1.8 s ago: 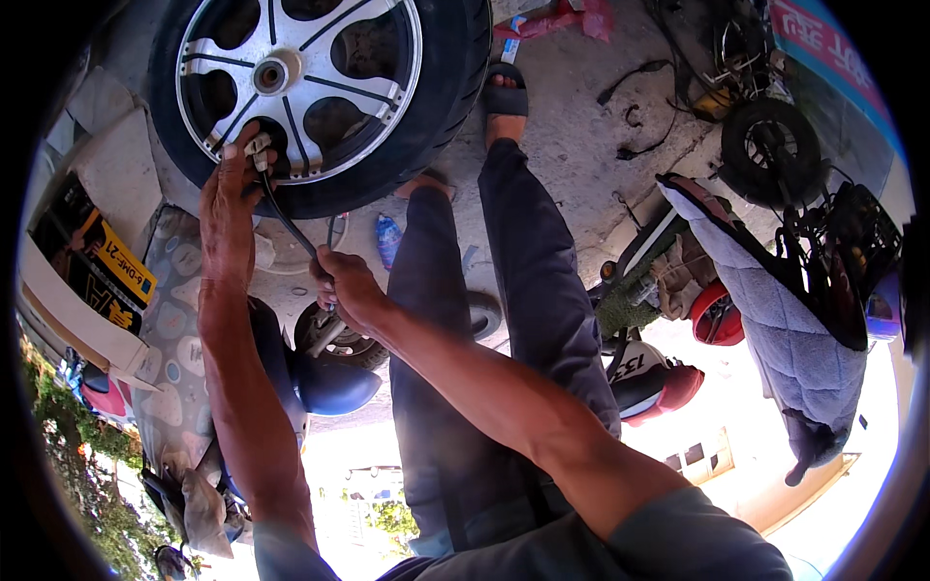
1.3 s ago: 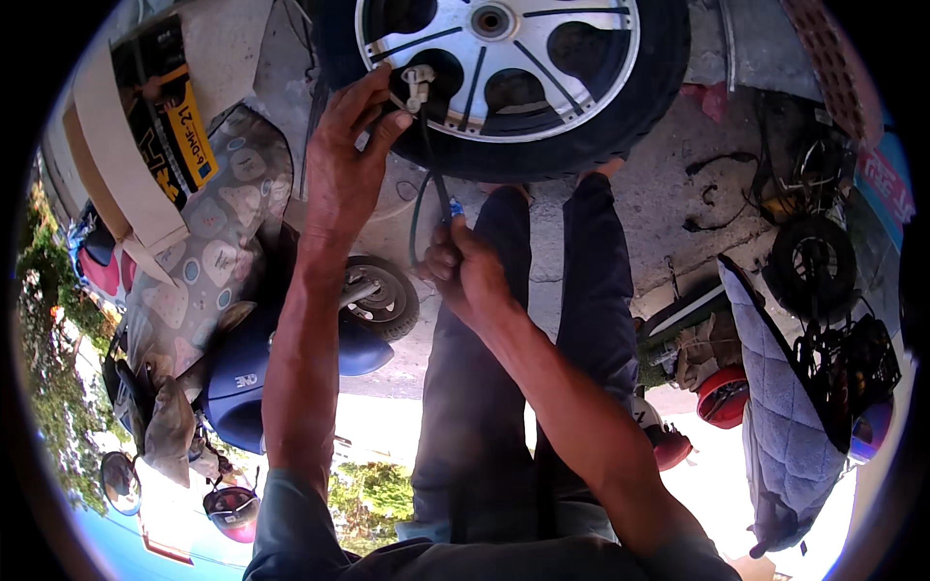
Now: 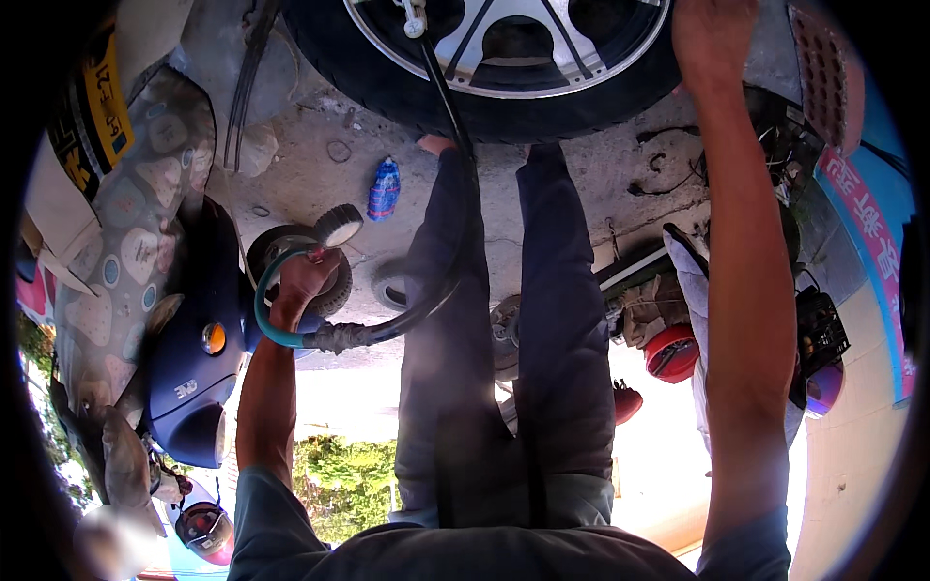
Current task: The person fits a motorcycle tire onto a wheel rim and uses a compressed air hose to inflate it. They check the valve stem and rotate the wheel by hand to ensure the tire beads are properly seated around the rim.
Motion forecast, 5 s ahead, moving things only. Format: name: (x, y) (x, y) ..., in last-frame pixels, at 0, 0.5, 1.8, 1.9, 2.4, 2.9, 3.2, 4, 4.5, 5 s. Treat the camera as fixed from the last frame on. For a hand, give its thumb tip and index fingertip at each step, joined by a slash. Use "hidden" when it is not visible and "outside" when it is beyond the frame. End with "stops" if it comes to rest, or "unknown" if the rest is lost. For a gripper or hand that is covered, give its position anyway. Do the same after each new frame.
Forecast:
red tire inflator gun with gauge and hose: (334, 337) (276, 317) (373, 312) (372, 312) (377, 307) (388, 302) (408, 298) (487, 270) (492, 279) (474, 278)
left hand: (336, 253)/(327, 255) (327, 245)/(322, 247) (356, 229)/(341, 242) (356, 230)/(342, 242) (353, 230)/(339, 239) (361, 232)/(347, 242) (369, 243)/(355, 250) (375, 262)/(365, 269) (378, 258)/(366, 267) (366, 242)/(358, 252)
right hand: outside outside outside outside outside outside outside outside (461, 57)/outside (458, 57)/(435, 15)

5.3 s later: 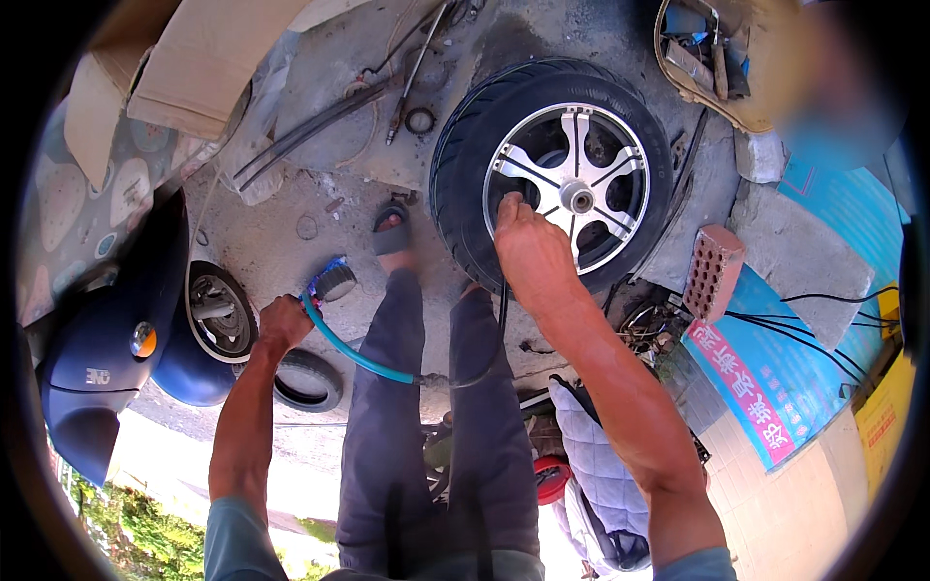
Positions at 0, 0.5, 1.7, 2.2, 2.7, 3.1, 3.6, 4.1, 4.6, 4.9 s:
red tire inflator gun with gauge and hose: (429, 379) (421, 383) (438, 377) (450, 378) (456, 380) (448, 378) (351, 286) (221, 172) (229, 113) (229, 113)
left hand: (317, 308)/(301, 316) (317, 302)/(302, 301) (316, 287)/(303, 288) (322, 282)/(303, 295) (323, 287)/(304, 295) (323, 238)/(308, 241) (416, 234)/(376, 184) (466, 235)/(406, 177) (470, 235)/(413, 180) (456, 233)/(390, 184)
right hand: (516, 230)/(520, 196) (509, 232)/(516, 196) (521, 240)/(524, 201) (523, 228)/(526, 210) (520, 238)/(528, 215) (522, 239)/(531, 217) (511, 239)/(518, 212) (508, 178)/(512, 151) (668, 209)/(665, 202) (673, 172)/(667, 167)

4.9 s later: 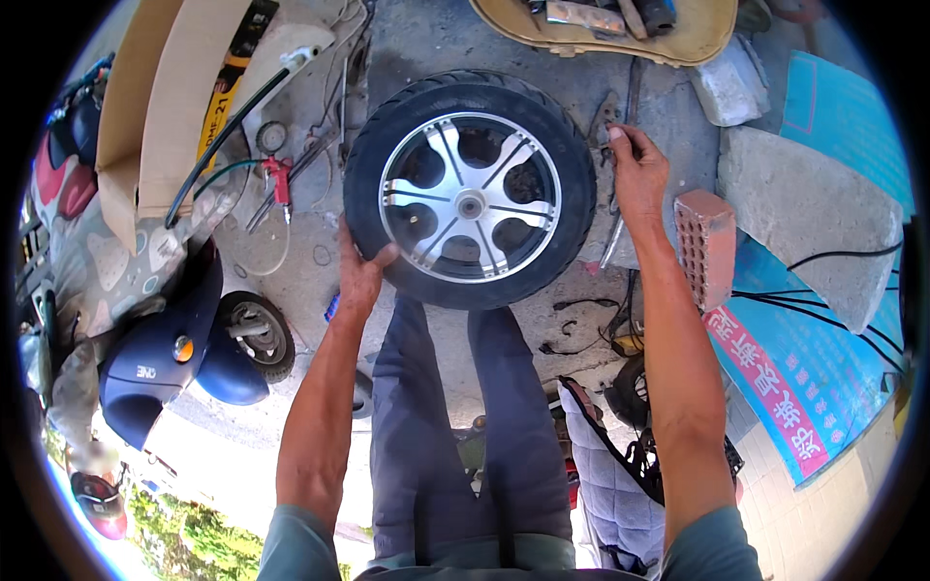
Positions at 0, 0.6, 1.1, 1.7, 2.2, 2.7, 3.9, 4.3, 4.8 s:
left hand: (398, 247)/(347, 215) (339, 194)/(348, 206) (341, 189)/(346, 201) (346, 189)/(350, 201) (349, 188)/(354, 202) (352, 185)/(359, 199) (340, 189)/(346, 195) (337, 191)/(343, 198) (352, 187)/(357, 198)
right hand: (610, 138)/(607, 136) (589, 165)/(604, 146) (539, 213)/(523, 210) (693, 464)/(493, 540) (536, 427)/(444, 445) (441, 247)/(427, 214) (634, 162)/(639, 148) (627, 117)/(624, 104) (643, 112)/(642, 105)

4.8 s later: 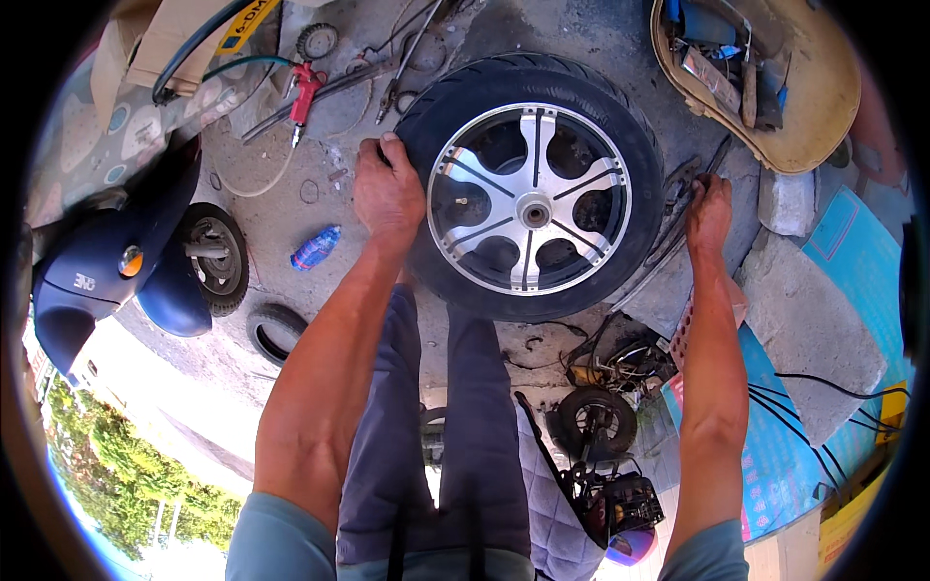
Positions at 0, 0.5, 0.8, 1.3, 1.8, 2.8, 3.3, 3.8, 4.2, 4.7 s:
motorcycle wheel with black tire and silver rim: (533, 208) (534, 203) (529, 204) (525, 209) (525, 204) (520, 207) (518, 209) stops
small metal valve tool: hidden hidden hidden hidden hidden hidden (682, 215) (733, 185) hidden hidden
left hand: (390, 133)/(384, 146) (392, 133)/(386, 148) (387, 134)/(379, 147) (385, 139)/(380, 150) (386, 137)/(382, 147) (380, 136)/(379, 149) (379, 138)/(378, 148) (375, 145)/(371, 150) (377, 147)/(375, 152) (383, 151)/(382, 155)
right hand: (702, 182)/(703, 175) (482, 221)/(478, 203) (466, 213)/(463, 204) (453, 207)/(465, 206) (454, 212)/(458, 213) (452, 210)/(454, 210) (671, 213)/(682, 205) (727, 179)/(735, 178) unknown

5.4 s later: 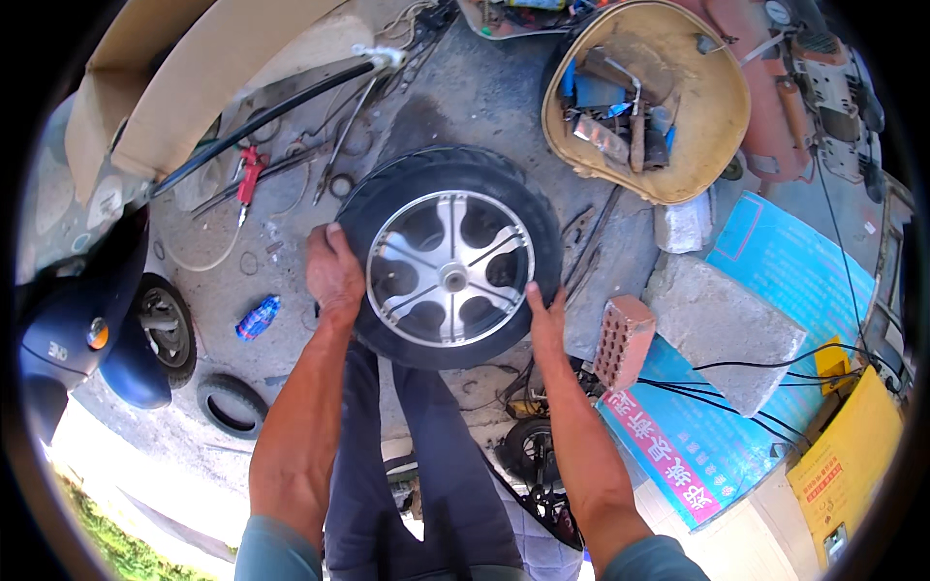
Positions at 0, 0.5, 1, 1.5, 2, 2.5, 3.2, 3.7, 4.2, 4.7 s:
motorcycle wheel with black tire and silver rim: (452, 272) (481, 331) (375, 399) (388, 386) (385, 381) (379, 386) (364, 403) (378, 387) (408, 413) (400, 430)
left hand: (338, 221)/(335, 225) (323, 295)/(327, 269) (373, 499)/(342, 439) (367, 511)/(345, 456) (368, 514)/(345, 452) (363, 513)/(342, 456) (309, 466)/(261, 421) (293, 439)/(287, 414) (323, 467)/(313, 429) (306, 495)/(293, 443)
right hand: (537, 280)/(561, 278) (559, 426)/(635, 370) (446, 469)/(440, 463) (450, 473)/(437, 477) (458, 472)/(444, 473) (450, 481)/(437, 481) (410, 492)/(401, 476) (503, 317)/(495, 317) (536, 417)/(548, 379) (549, 462)/(568, 407)

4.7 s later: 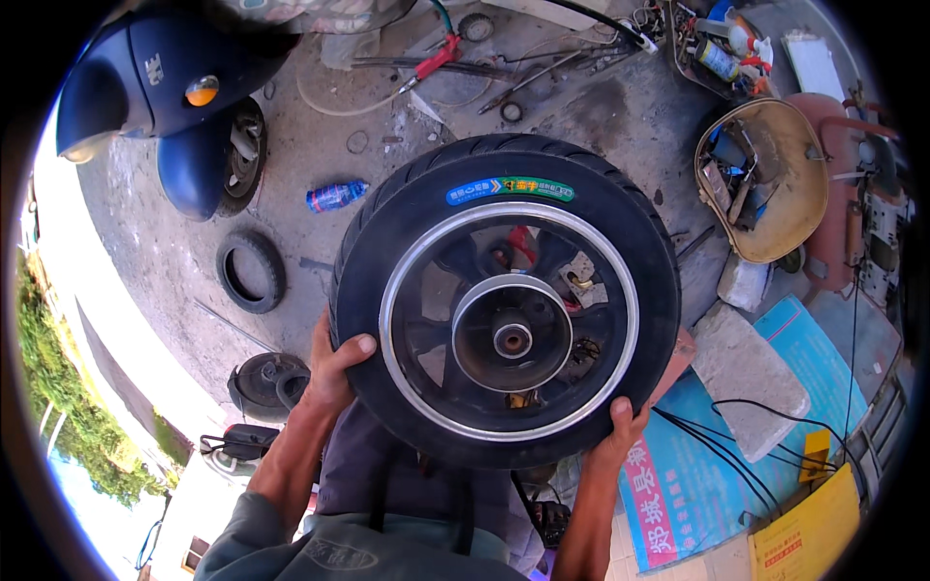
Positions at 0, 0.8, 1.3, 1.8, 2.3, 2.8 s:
motorcycle wheel with black tire and silver rim: (509, 315) (511, 322) (603, 284) (552, 240) (552, 215) (519, 236)
left hand: (369, 342)/(368, 292) (372, 347)/(371, 297) (406, 282)/(407, 244) (556, 346)/(556, 264) (506, 316)/(519, 257) (509, 285)/(503, 241)
right hand: (622, 400)/(635, 370) (624, 407)/(636, 374) (670, 414)/(721, 386) (535, 370)/(606, 308) (554, 335)/(595, 301) (515, 344)/(565, 264)

